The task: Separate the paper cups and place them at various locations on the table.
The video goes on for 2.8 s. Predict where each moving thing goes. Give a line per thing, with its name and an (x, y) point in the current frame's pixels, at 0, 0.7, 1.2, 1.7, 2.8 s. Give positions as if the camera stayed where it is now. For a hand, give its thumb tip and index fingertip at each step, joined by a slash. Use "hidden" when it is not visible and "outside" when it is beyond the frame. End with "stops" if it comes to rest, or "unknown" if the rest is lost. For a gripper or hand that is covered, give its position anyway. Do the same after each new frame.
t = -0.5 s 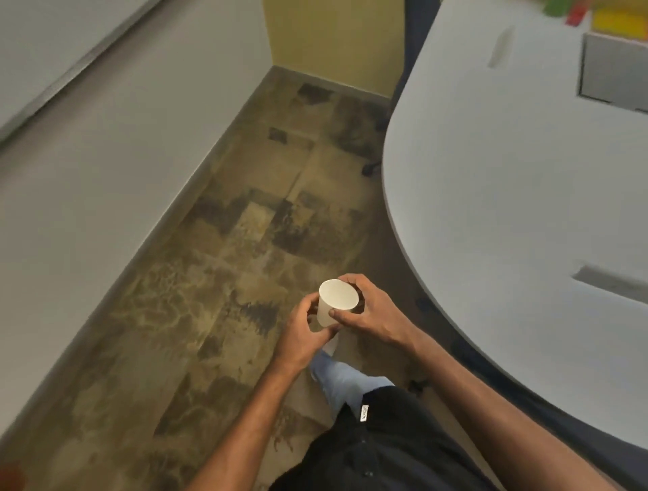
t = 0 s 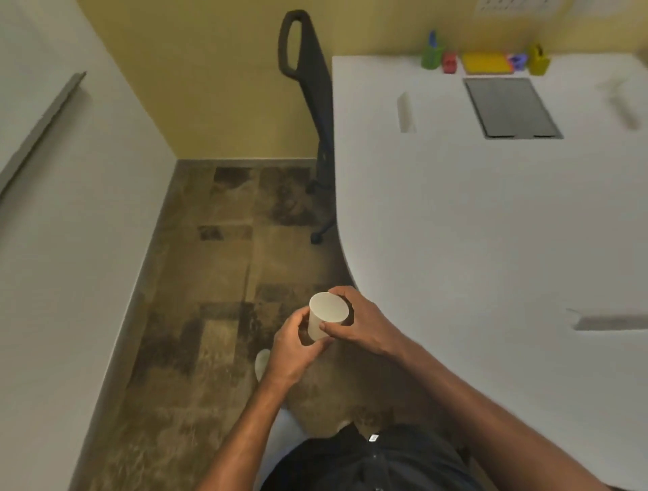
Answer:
stack of white paper cups: (327, 313) (344, 165) (380, 126) (405, 128) (411, 129)
left hand: (332, 339)/(316, 312) (336, 179)/(340, 164) (374, 137)/(377, 127) (382, 130)/(386, 124) (378, 139)/(381, 129)
right hand: (319, 326)/(328, 293) (335, 163)/(354, 157) (373, 117)/(390, 121) (394, 127)/(418, 127) (401, 132)/(423, 125)

